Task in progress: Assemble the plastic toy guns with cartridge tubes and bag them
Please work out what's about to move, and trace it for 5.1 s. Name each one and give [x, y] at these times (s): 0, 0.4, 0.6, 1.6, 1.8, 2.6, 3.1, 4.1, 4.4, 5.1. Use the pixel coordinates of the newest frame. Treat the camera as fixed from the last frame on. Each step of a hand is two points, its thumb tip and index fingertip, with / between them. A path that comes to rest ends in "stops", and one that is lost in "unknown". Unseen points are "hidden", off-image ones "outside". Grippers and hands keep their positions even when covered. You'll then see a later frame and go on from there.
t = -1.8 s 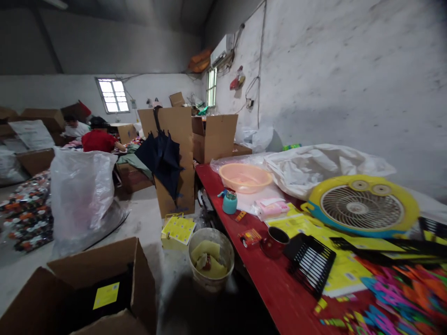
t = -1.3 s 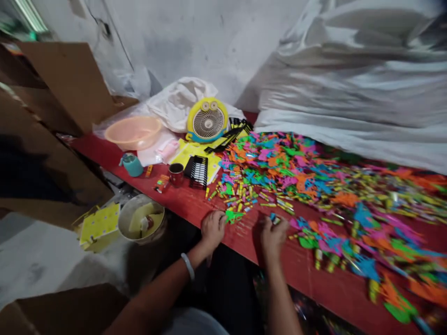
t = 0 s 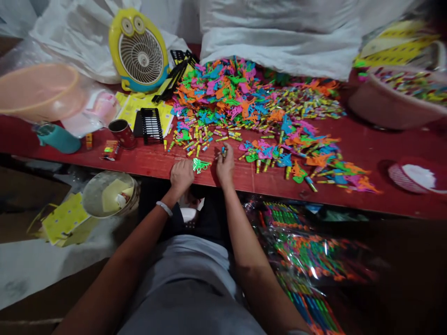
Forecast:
green plastic toy gun: [200, 166] [199, 166] [200, 166] [198, 165] [189, 159] [187, 157] [191, 162] [199, 163] hidden hidden
yellow cartridge tube with blue tip: [223, 152] [221, 151] [221, 152] [228, 155] [224, 157] [211, 170] [206, 166] [213, 166] hidden hidden
green and pink plastic toy guns: hidden hidden hidden hidden hidden hidden hidden hidden [176, 135] [193, 152]
left hand: [191, 164]/[191, 166] [191, 163]/[190, 164] [191, 164]/[191, 165] [189, 164]/[191, 166] [181, 159]/[183, 162] [192, 151]/[193, 155] [195, 157]/[194, 161] [202, 157]/[201, 159] [182, 139]/[178, 136] [188, 149]/[185, 152]
right hand: [220, 154]/[223, 142] [219, 154]/[220, 142] [219, 155]/[219, 143] [223, 153]/[226, 149] [218, 154]/[218, 153] [204, 167]/[204, 159] [199, 163]/[197, 163] [210, 163]/[209, 168] [239, 149]/[233, 139] [202, 145]/[202, 151]

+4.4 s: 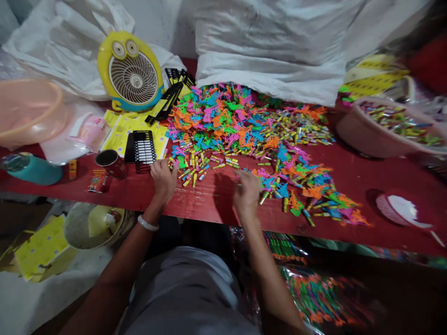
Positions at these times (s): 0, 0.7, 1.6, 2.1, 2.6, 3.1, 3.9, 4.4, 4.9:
green and pink plastic toy guns: [171, 164] [189, 187] [180, 198] [184, 201] [191, 207] hidden hidden hidden hidden
yellow cartridge tube: hidden [207, 184] [204, 200] [203, 202] [204, 213] hidden hidden hidden hidden
blue and pink plastic toy guns: hidden hidden hidden hidden hidden hidden [174, 140] [200, 192] [193, 200]
yellow cartridge tube: hidden hidden hidden hidden hidden [206, 184] [206, 185] [216, 185] [209, 208]
left hand: [177, 168]/[172, 164] [184, 184]/[181, 186] [188, 193]/[184, 196] [191, 196]/[186, 199] [200, 199]/[194, 201] [187, 169]/[174, 156] [185, 151]/[180, 145] [200, 194]/[201, 194] [191, 190]/[189, 190]
right hand: [236, 182]/[230, 171] [199, 180]/[198, 183] [195, 198]/[194, 191] [193, 200]/[194, 198] [199, 211]/[196, 208] [208, 184]/[208, 176] [202, 186]/[203, 183] [206, 183]/[207, 183] [203, 197]/[203, 203]

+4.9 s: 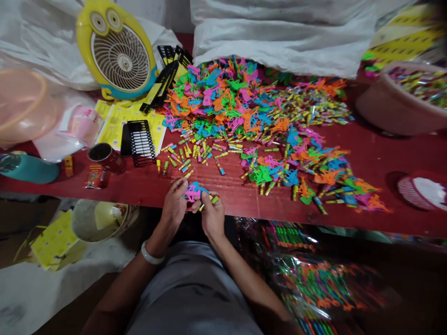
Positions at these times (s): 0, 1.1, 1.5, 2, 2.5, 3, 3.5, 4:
bunch of loose yellow cartridge tubes: [192, 154] [192, 154] [192, 154] [192, 154] [202, 144] [212, 142] [213, 139] [210, 143]
pile of toy guns with cartridge tubes: [311, 172] [311, 172] [311, 172] [311, 172] [311, 172] [328, 166] [334, 169] [334, 169]
left hand: [192, 182]/[190, 181] [192, 187]/[192, 190] [198, 188]/[195, 191] [192, 176]/[169, 155] [202, 163]/[191, 144] [206, 161]/[196, 143] [208, 164]/[198, 143] [206, 155]/[188, 139]
right hand: [205, 189]/[206, 195] [200, 190]/[196, 186] [199, 199]/[194, 195] [226, 177]/[222, 159] [223, 153]/[228, 139] [273, 155]/[272, 144] [270, 122]/[271, 110] [249, 105]/[253, 100]

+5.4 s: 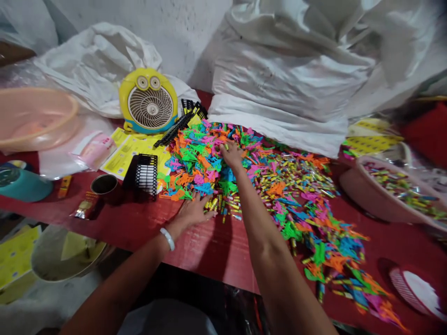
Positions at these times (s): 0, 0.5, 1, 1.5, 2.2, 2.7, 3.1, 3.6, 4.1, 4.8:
blue plastic toy gun: hidden hidden hidden hidden hidden [177, 234] [178, 240] [181, 242] [190, 245] [273, 226]
yellow cartridge tube with pale blue tip: hidden hidden hidden hidden hidden [197, 224] [199, 246] [202, 251] [205, 262] hidden
left hand: [215, 213]/[211, 193] [214, 208]/[207, 199] [203, 194]/[206, 186] [193, 188]/[196, 180] unknown
right hand: [220, 144]/[221, 145] [188, 157]/[188, 154] [233, 201]/[231, 195] [204, 200]/[203, 190] [199, 250]/[191, 240] [201, 229]/[198, 223] [196, 248]/[193, 239] [196, 251]/[193, 244] [200, 262]/[196, 255] [212, 223]/[211, 219]

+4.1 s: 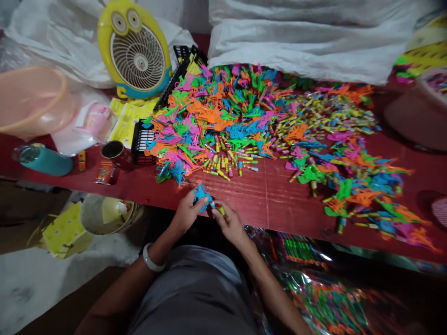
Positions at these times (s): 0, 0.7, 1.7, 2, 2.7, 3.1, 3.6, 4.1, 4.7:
blue plastic toy gun: [203, 196] [290, 166] stops
blue plastic toy gun: hidden [181, 175] [195, 195] [194, 197] [199, 202] [271, 153] stops
yellow cartridge tube: hidden [226, 177] [214, 196] [214, 199] [212, 210] [275, 168] stops
green and blue plastic toy guns: hidden [162, 172] [162, 172] [162, 172] [162, 172] [164, 172] [180, 189] [188, 188] [196, 193]
yellow cartridge tube: hidden hidden hidden hidden hidden [195, 195] [205, 190] [206, 189] [208, 187]
left hand: [206, 197]/[203, 199] [184, 184]/[179, 184] [204, 192]/[198, 196] [203, 195]/[198, 200] [208, 197]/[201, 203] [166, 173]/[161, 170] [186, 189]/[181, 187] [196, 186]/[193, 186] [203, 190]/[197, 190]
right hand: [214, 209]/[210, 204] [223, 176]/[222, 174] [205, 197]/[203, 195] [205, 200]/[202, 198] [215, 212]/[205, 202] [222, 193]/[218, 183] [215, 187]/[207, 184] [199, 189]/[208, 184] [208, 189]/[210, 187]

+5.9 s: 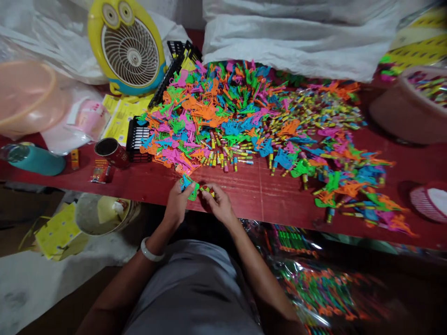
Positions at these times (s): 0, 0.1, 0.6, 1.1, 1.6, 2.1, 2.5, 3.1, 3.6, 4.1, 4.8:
pink and orange plastic toy guns: hidden hidden hidden [188, 163] [195, 171] [190, 181] [191, 184] [191, 187] hidden hidden hidden
yellow cartridge tube with pink tip: hidden hidden hidden [222, 167] [212, 179] [214, 186] [211, 190] [208, 198] hidden hidden hidden
orange plastic toy gun: hidden hidden hidden hidden hidden hidden hidden hidden hidden [187, 178] [193, 187]
yellow cartridge tube with blue tip: hidden hidden hidden hidden hidden hidden hidden hidden [241, 163] [222, 180] [210, 185]
left hand: [197, 183]/[193, 186] [196, 183]/[191, 186] [182, 167]/[189, 160] [181, 160]/[184, 159] [192, 166]/[189, 171] [196, 178]/[194, 175] [199, 182]/[197, 182] [201, 187]/[198, 186] [195, 173]/[196, 166] [189, 177]/[186, 178] [201, 181]/[197, 184]
right hand: [204, 191]/[202, 191] [201, 192]/[201, 194] [271, 167]/[269, 163] [220, 169]/[218, 169] [201, 171]/[203, 175] [203, 187]/[202, 179] [201, 189]/[199, 184] [196, 199]/[197, 201] [242, 163]/[243, 163] [217, 180]/[218, 180] [201, 183]/[203, 189]

